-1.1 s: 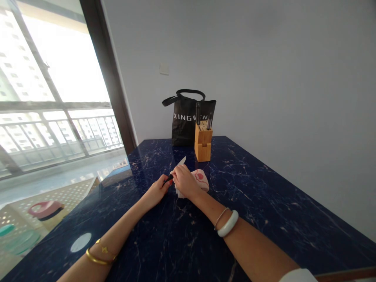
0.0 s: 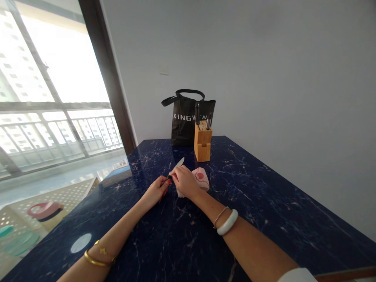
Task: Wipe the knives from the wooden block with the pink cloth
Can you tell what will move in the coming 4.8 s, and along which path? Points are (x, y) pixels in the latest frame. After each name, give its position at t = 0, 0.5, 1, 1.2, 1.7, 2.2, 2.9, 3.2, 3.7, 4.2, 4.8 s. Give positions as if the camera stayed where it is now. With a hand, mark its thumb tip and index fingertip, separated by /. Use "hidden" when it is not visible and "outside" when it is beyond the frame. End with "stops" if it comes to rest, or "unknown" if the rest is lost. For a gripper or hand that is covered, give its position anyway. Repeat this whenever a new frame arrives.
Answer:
pink cloth: (199, 179) (198, 180) (188, 185) (188, 182) (187, 183) (199, 178) (198, 179) (198, 180) (198, 181) (188, 181) (197, 181)
right hand: (174, 175)/(172, 176) (174, 175)/(172, 175) (186, 166)/(184, 166) (190, 162)/(189, 162) (190, 163)/(187, 163) (177, 174)/(176, 174) (172, 177)/(172, 177) (173, 177)/(173, 176) (174, 175)/(173, 175) (191, 162)/(190, 163) (172, 176)/(171, 177)

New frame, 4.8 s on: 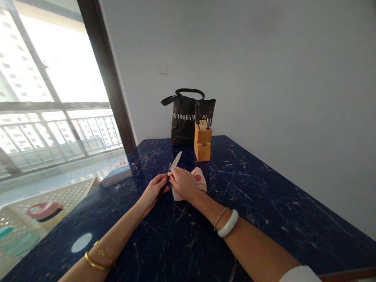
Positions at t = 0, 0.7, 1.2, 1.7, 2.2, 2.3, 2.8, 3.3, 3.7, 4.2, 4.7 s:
black-handled small knife: (170, 171) (170, 169) (167, 169) (171, 168) (173, 168) (173, 168) (167, 179) (172, 169) (168, 168) (155, 163) (163, 154)
pink cloth: (197, 181) (194, 182) (191, 181) (193, 183) (196, 185) (196, 185) (196, 184) (196, 185) (191, 183) (190, 185) (181, 194)
left hand: (171, 178)/(171, 176) (160, 170)/(171, 171) (159, 173)/(167, 171) (163, 175)/(168, 172) (171, 181)/(173, 170) (171, 181)/(173, 170) (167, 178)/(171, 174) (168, 177)/(171, 175) (159, 171)/(170, 172) (157, 170)/(159, 166) (166, 160)/(169, 154)
right hand: (172, 176)/(171, 177) (167, 180)/(167, 181) (162, 190)/(161, 189) (165, 182)/(164, 182) (177, 171)/(175, 171) (177, 171)/(175, 172) (173, 173)/(171, 174) (176, 171)/(174, 171) (165, 184)/(162, 185) (165, 179)/(163, 177) (164, 165)/(160, 156)

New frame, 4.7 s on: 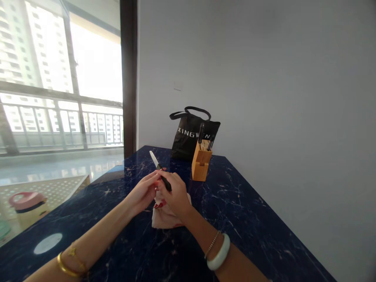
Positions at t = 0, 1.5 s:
black-handled small knife: (160, 170) (214, 141)
right hand: (159, 182)/(157, 172) (216, 128)/(214, 135)

